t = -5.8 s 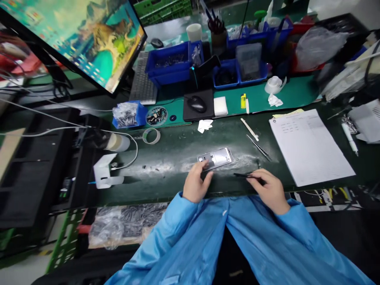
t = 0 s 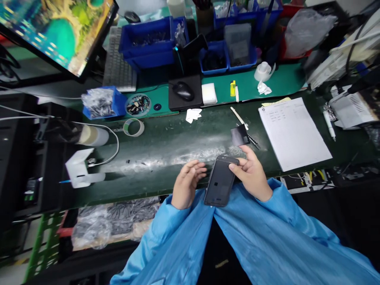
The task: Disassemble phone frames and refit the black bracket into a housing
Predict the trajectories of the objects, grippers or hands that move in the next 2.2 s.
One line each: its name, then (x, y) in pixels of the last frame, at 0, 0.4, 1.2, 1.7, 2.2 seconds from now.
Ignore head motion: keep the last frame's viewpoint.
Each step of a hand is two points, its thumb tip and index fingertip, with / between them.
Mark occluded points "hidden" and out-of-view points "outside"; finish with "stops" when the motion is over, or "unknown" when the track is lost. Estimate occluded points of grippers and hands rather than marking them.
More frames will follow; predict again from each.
thin black rectangular sheet: (240, 135) (239, 144) (218, 175) stops
left hand: (196, 168)/(197, 161) (215, 179)/(215, 162) stops
right hand: (229, 164)/(234, 146) (239, 159)/(240, 155) (223, 172)/(226, 177) stops

